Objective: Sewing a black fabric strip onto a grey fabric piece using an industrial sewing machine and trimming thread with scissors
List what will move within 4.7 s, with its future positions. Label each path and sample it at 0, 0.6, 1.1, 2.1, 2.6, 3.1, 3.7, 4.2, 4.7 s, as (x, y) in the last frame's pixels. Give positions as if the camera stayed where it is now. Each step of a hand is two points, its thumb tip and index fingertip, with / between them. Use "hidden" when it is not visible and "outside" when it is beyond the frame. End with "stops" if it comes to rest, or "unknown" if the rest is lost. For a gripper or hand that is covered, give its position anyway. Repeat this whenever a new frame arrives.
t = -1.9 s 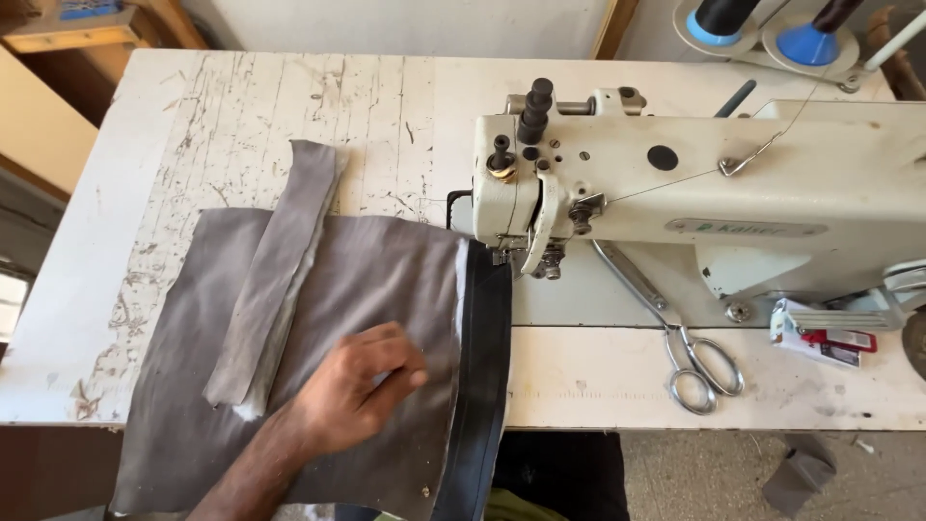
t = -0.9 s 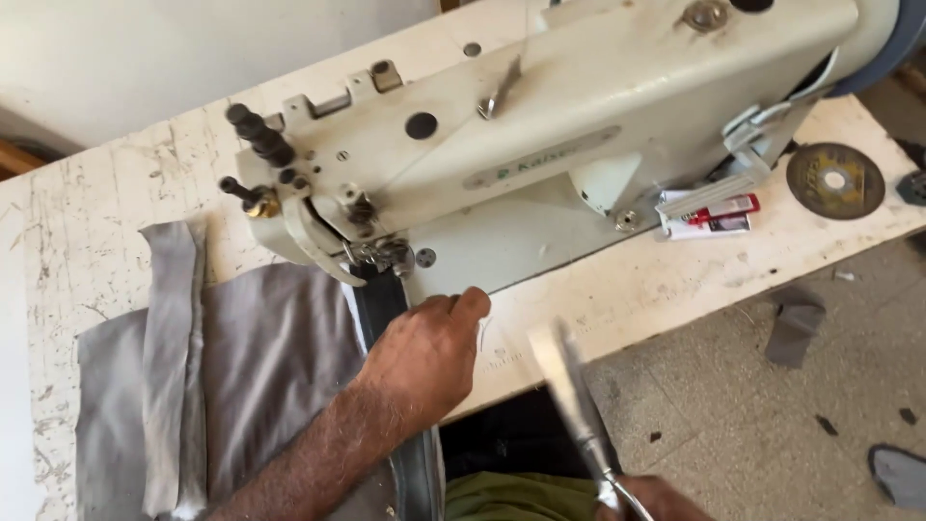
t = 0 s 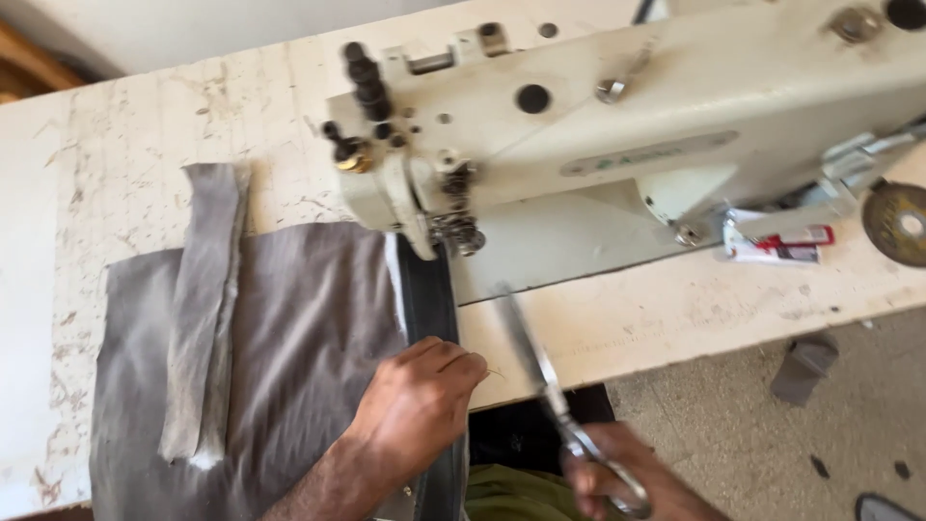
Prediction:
large metal scissors: (556, 401) (620, 246) stops
thin black sewing thread: (492, 373) (479, 313) (470, 266) (473, 294) (464, 295) (426, 227) (475, 327) (417, 295) (413, 286)
left hand: (458, 374)/(474, 379) (372, 259)/(371, 260) (396, 251)/(393, 251) (402, 247)/(400, 249) (408, 243)/(411, 241) (408, 238)/(404, 229) (462, 329)/(468, 327) (426, 311)/(431, 322) (404, 289)/(413, 302)
right hand: (575, 450)/(582, 485) (745, 217)/(744, 226) (549, 274)/(557, 269) (506, 289)/(514, 286) (489, 276)/(490, 280) (437, 225)/(457, 233) (475, 323)/(481, 335) (409, 293)/(407, 288) (417, 284)/(409, 280)

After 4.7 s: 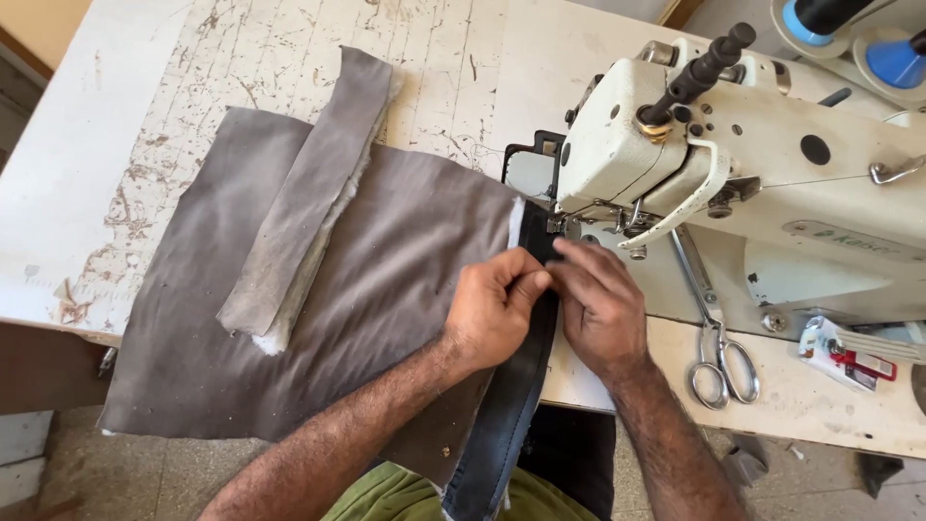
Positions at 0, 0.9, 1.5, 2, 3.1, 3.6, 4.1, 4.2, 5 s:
thin black sewing thread: (551, 269) (566, 223) (543, 249) (610, 202) hidden (605, 215) (590, 215) (582, 216) (559, 215)
left hand: (542, 269)/(543, 284) (557, 233)/(572, 210) (548, 250)/(525, 278) (599, 210)/(538, 256) (590, 268)/(549, 283) (603, 224)/(550, 258) (593, 220)/(545, 261) (587, 220)/(533, 259) (545, 215)/(549, 233)
right hand: (557, 269)/(548, 262) (573, 248)/(574, 230) (549, 264)/(543, 249) (530, 276)/(623, 203) (591, 255)/(587, 246) (511, 290)/(614, 213) (534, 328)/(551, 290) (546, 318)/(564, 282) (551, 287)/(559, 266)

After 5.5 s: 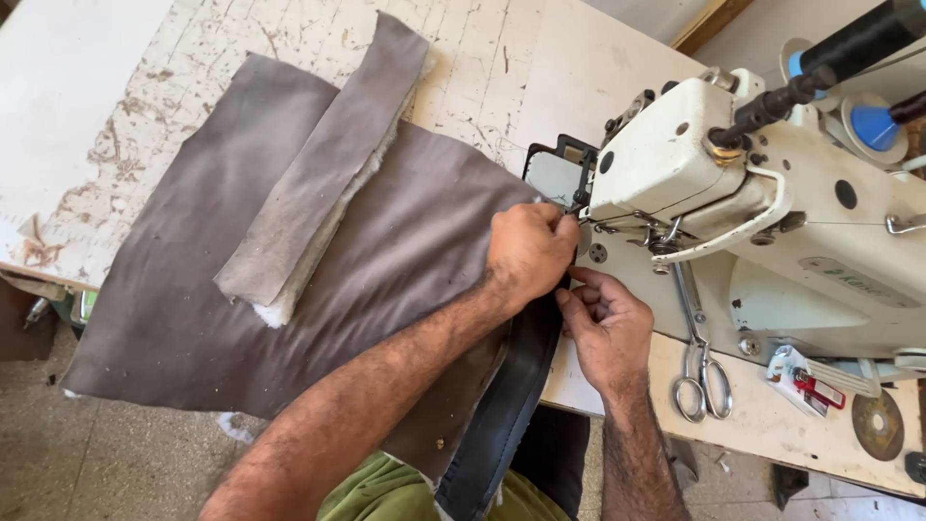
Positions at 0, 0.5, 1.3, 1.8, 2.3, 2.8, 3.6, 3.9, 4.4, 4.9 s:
thin black sewing thread: (580, 220) (569, 264) (591, 317) (609, 360) (577, 320) hidden hidden hidden hidden hidden
left hand: (569, 217)/(567, 232) (558, 258)/(538, 258) (602, 361)/(576, 367) (605, 356)/(606, 351) (577, 317)/(575, 318) (535, 256)/(532, 266) (537, 215)/(548, 218) (544, 209)/(559, 218) (551, 210)/(570, 220) (555, 213)/(573, 223)
right hand: (563, 291)/(570, 273) (566, 285)/(572, 267) (573, 322)/(570, 312) (632, 363)/(624, 352) (592, 321)/(589, 308) (546, 302)/(546, 293) (515, 284)/(517, 279) stops

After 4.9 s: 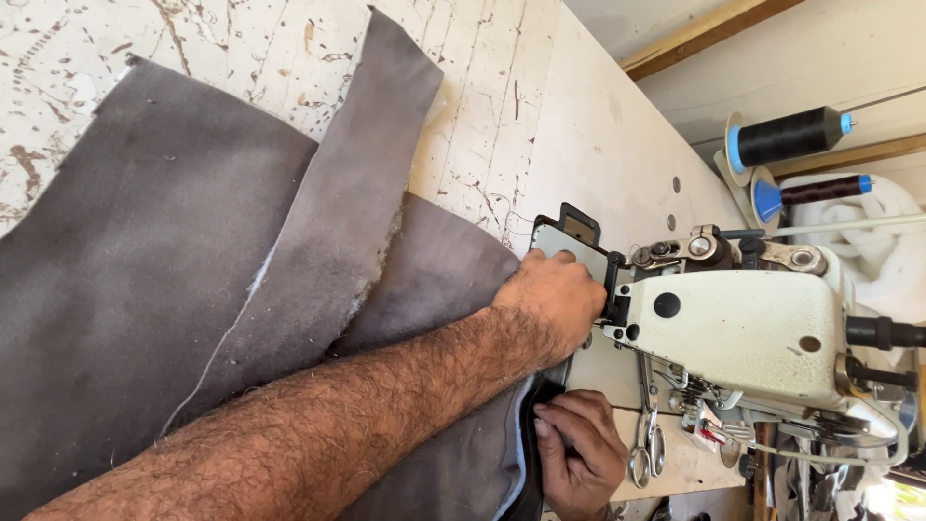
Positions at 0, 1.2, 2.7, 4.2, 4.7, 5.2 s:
large metal scissors: (650, 402) (650, 402) (650, 402) (650, 402) (658, 413) outside
thin black sewing thread: hidden (578, 335) (588, 338) (649, 470) (659, 478) (645, 481)
left hand: (566, 311)/(579, 317) (570, 336)/(558, 325) (581, 331)/(572, 335) (650, 485)/(648, 469) (653, 470)/(645, 471) (642, 474)/(634, 476)
right hand: (543, 418)/(542, 411) (576, 330)/(580, 368) (576, 344)/(580, 349) (658, 479)/(661, 470) (663, 475)/(674, 458) outside

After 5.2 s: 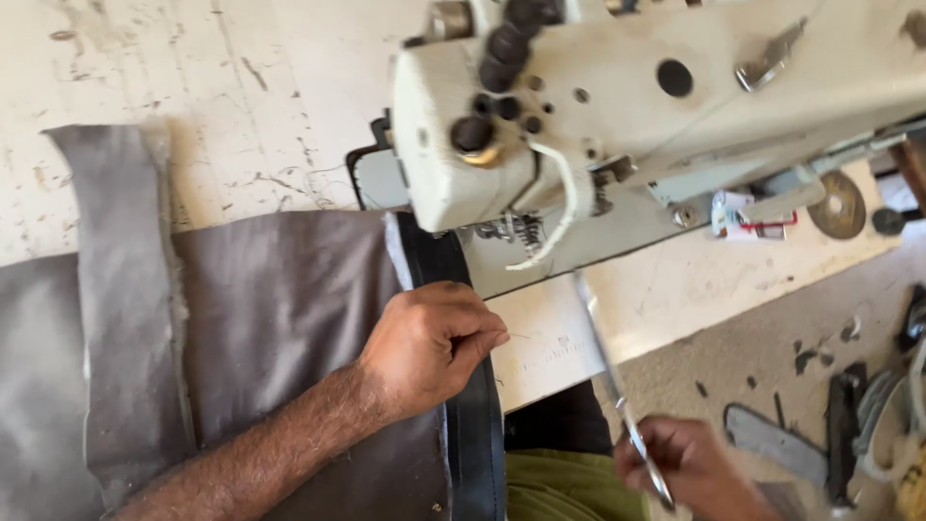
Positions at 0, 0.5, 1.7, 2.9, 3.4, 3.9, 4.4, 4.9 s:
large metal scissors: (616, 398) (565, 417) (636, 293) (634, 259) stops
thin black sewing thread: (515, 336) (528, 362) hidden hidden hidden hidden hidden hidden
left hand: (504, 331)/(502, 336) (510, 351)/(522, 368) (469, 315)/(476, 330) (398, 190)/(406, 210) (413, 230)/(423, 237) (418, 229)/(425, 235) (416, 232)/(425, 242) (434, 231)/(435, 235)
right hand: (624, 470)/(621, 457) outside/(572, 466) (637, 369)/(646, 359) (406, 313)/(404, 284) (404, 311)/(403, 284) (402, 311)/(399, 285) (406, 310)/(400, 284) (418, 332)/(407, 308)

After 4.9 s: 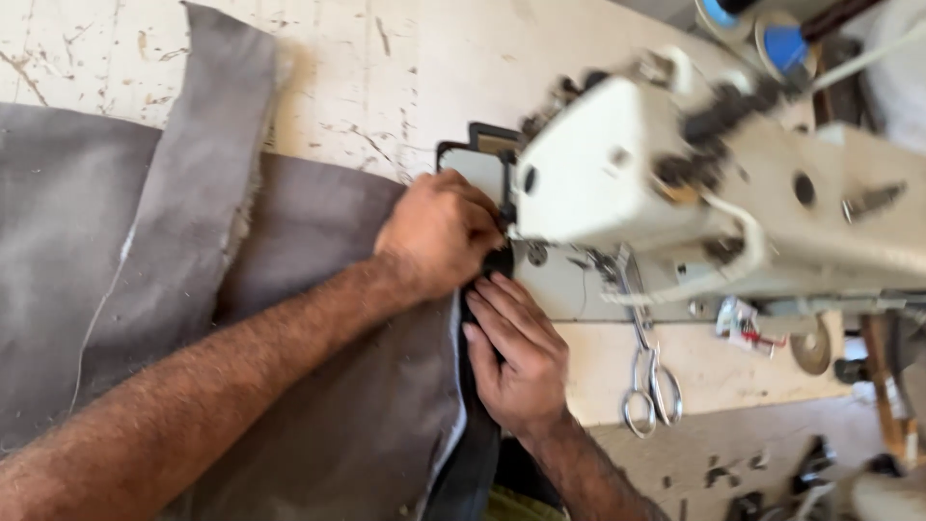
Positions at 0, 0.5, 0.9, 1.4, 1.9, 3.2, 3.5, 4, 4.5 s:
right hand: (472, 322)/(467, 295) (487, 331)/(489, 304) (496, 329)/(496, 299) stops

